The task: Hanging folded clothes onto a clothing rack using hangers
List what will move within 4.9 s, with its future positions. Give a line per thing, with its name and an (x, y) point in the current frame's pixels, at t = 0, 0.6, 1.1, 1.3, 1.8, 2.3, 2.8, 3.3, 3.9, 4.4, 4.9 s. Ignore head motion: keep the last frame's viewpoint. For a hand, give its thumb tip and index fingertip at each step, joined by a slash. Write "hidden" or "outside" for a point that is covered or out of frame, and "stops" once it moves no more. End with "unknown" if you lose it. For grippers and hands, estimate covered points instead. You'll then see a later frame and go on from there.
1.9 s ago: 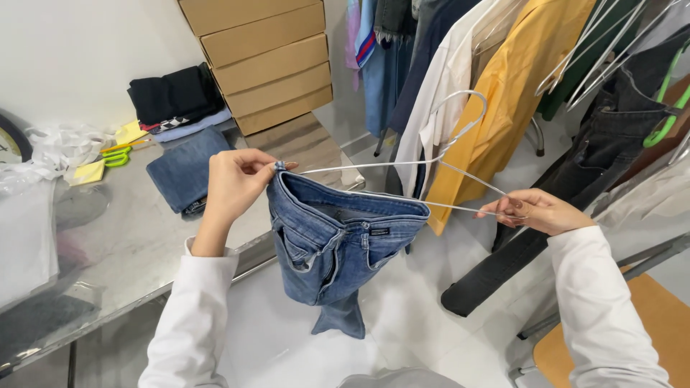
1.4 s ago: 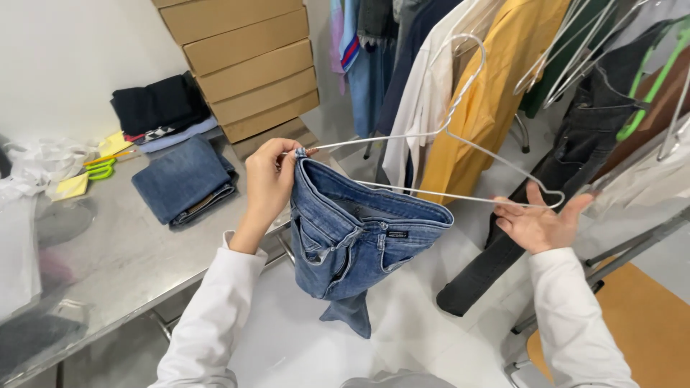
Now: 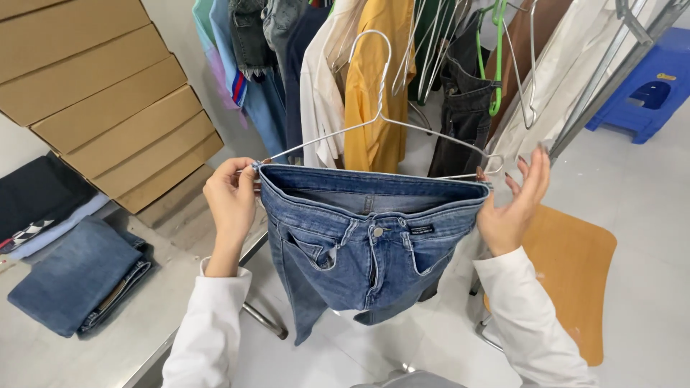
blue jeans with small black label: (367, 248) (363, 239) (359, 247) (366, 250) (416, 273) (534, 323) (597, 355) (561, 258) (511, 163) (499, 181) (484, 196)
white wire hanger: (379, 129) (337, 145) (326, 154) (342, 157) (428, 173) (594, 214) (672, 224) (649, 116) (597, 2) (557, 35) (546, 33)
white wire hanger: (525, 65) (525, 65) (525, 65) (525, 65) (525, 65) (525, 65) (525, 65) (539, 43) (531, 27) (529, 32) (527, 39)
left hand: (252, 167)/(258, 165) (229, 177)/(234, 180) (214, 170)/(226, 179) (233, 167)/(243, 178) (348, 164)/(325, 177) (490, 184)/(474, 190) (605, 144)/(549, 135) (553, 118)/(523, 97) (508, 90)/(523, 117) (514, 94)/(519, 117) (511, 123)/(513, 121)
right hand: (486, 181)/(539, 151) (468, 177)/(463, 161) (458, 190)/(436, 182) (478, 190)/(427, 177) (484, 207)/(465, 209) (655, 265)/(650, 275) outside/(676, 277) (652, 157)/(636, 159) (587, 21)/(577, 27) (550, 56)/(539, 54) (534, 90)/(553, 64)

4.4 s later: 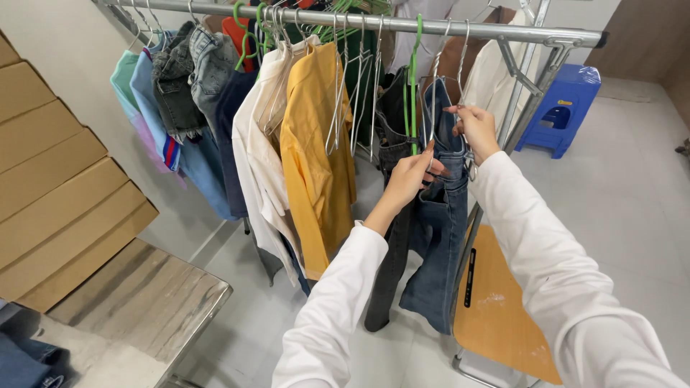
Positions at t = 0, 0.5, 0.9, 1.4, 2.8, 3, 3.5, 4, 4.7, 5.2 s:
blue jeans with small black label: (440, 221) (425, 239) (489, 279) stops
blue jeans with brown leather patch: (27, 361) (27, 361) (27, 361) (27, 361) outside outside outside outside outside outside
white wire hanger: (433, 97) (432, 104) (431, 113) stops
left hand: (432, 150)/(441, 168) (434, 177)/(436, 173) (347, 234)/(355, 222) outside outside outside outside outside (201, 322)/(186, 321) (282, 296)/(237, 283)
right hand: (459, 109)/(451, 108) (450, 143)/(461, 119) (399, 211)/(389, 207) (235, 344)/(234, 352) outside/(4, 355) outside outside (226, 352)/(222, 338) (323, 256)/(272, 263) (246, 284)/(253, 264)

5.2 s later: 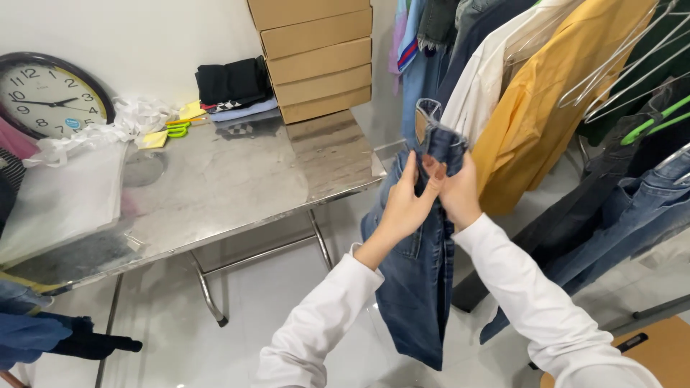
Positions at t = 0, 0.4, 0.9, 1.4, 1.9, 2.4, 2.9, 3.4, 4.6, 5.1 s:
blue jeans with brown leather patch: (415, 242) (426, 215) (470, 231) (461, 225) (459, 221) (467, 226) (469, 232) (409, 221) (343, 248) (347, 240)
white wire hanger: hidden hidden outside outside outside outside outside (515, 186) (468, 189) (466, 181)
left hand: (441, 172)/(411, 152) (390, 164)/(385, 159) (348, 219)/(350, 211) (364, 141)/(372, 133) (466, 132)/(477, 125) (465, 118)/(475, 113) (457, 133)/(471, 135) (386, 126)/(394, 115) (330, 160)/(327, 153) (333, 149)/(340, 147)
right hand: (418, 153)/(431, 145) (481, 127)/(471, 142) (620, 130)/(588, 133) (610, 213)/(614, 230) (672, 122)/outside outside outside (596, 270)/(561, 235) (579, 243)/(536, 219) (585, 212)/(528, 207)

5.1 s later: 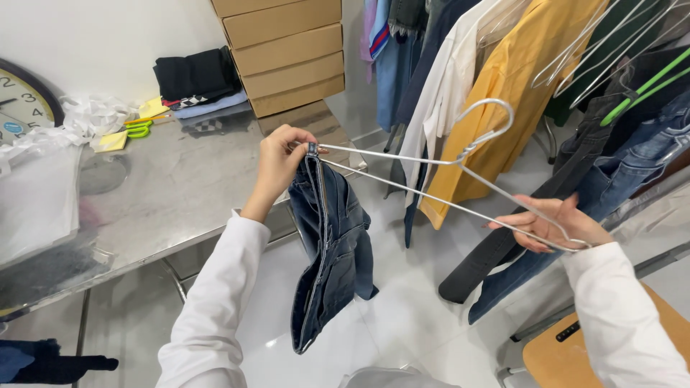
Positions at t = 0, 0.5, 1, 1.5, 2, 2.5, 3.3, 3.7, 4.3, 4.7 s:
blue jeans with brown leather patch: (329, 242) (347, 223) (347, 218) (365, 225) (370, 222) (369, 220) (370, 220) (375, 218) (385, 222) (405, 237)
white wire hanger: (453, 175) (453, 114) (385, 101) (368, 110) (375, 113) (366, 118) (353, 119) (340, 121) (350, 125) (390, 130)
left hand: (307, 145)/(315, 143) (317, 128)/(321, 124) (247, 128)/(251, 130) (225, 144)/(238, 143) (232, 146)/(243, 145) (232, 157)/(239, 154) (233, 160)/(235, 156) (232, 161)/(233, 155) (251, 163)/(256, 160) (285, 154)/(285, 160)
right hand: (568, 198)/(511, 196) (352, 237)/(368, 174) (458, 208)/(466, 211) (500, 210)/(501, 193) (528, 179)/(522, 155) (522, 173)/(520, 143) (519, 155)/(512, 133) (505, 149)/(498, 138) (536, 154)/(501, 139) (555, 159)/(514, 132)

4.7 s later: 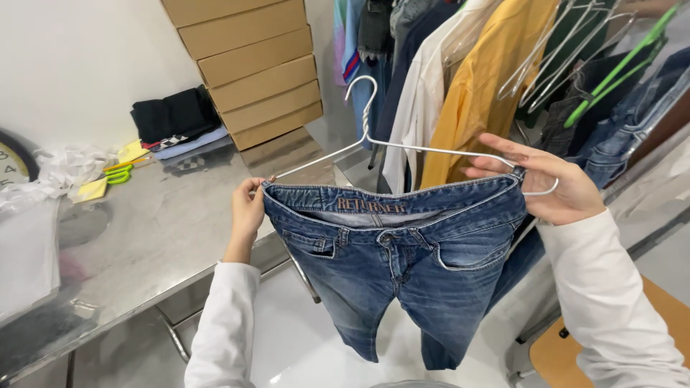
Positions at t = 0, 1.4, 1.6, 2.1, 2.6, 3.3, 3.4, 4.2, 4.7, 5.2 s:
blue jeans with small black label: (609, 151) (552, 235) (575, 223) (560, 204) (541, 190) (508, 261) stops
white wire hanger: hidden (689, 77) outside outside outside outside outside hidden hidden hidden
blue jeans with brown leather patch: (394, 248) outside (599, 317) (589, 233) (553, 208) (531, 280) stops
white wire hanger: (367, 148) outside outside outside (684, 56) outside outside hidden hidden hidden
left hand: (269, 181)/(269, 187) (611, 168)/(602, 146) (662, 149)/(638, 116) (626, 130)/(639, 114) (603, 116)/(618, 104) (568, 139)/(590, 118) (530, 153)/(550, 136) (222, 229)/(227, 219) (177, 200)/(184, 194) (184, 185)/(192, 183)
right hand: (520, 160)/(481, 138) outside outside outside (649, 88)/(651, 76) (638, 131)/(660, 105) (586, 162)/(590, 141) (319, 209)/(311, 202) (244, 174)/(240, 172) (208, 137)/(214, 134)

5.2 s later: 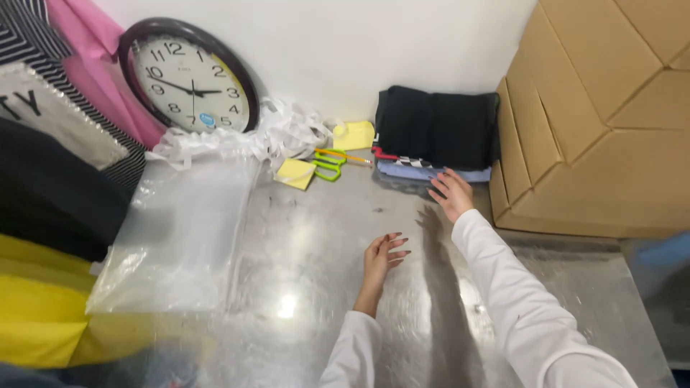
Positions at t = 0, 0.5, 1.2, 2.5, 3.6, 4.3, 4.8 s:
black T-shirt with colorful print: (437, 126) (433, 125) (545, 339) outside outside outside outside
left hand: (388, 238)/(396, 234) (393, 225)/(402, 223) (449, 297)/(492, 285) outside outside outside outside
right hand: (443, 175)/(447, 167) (445, 143)/(446, 143) (588, 274)/(579, 260) outside outside outside outside

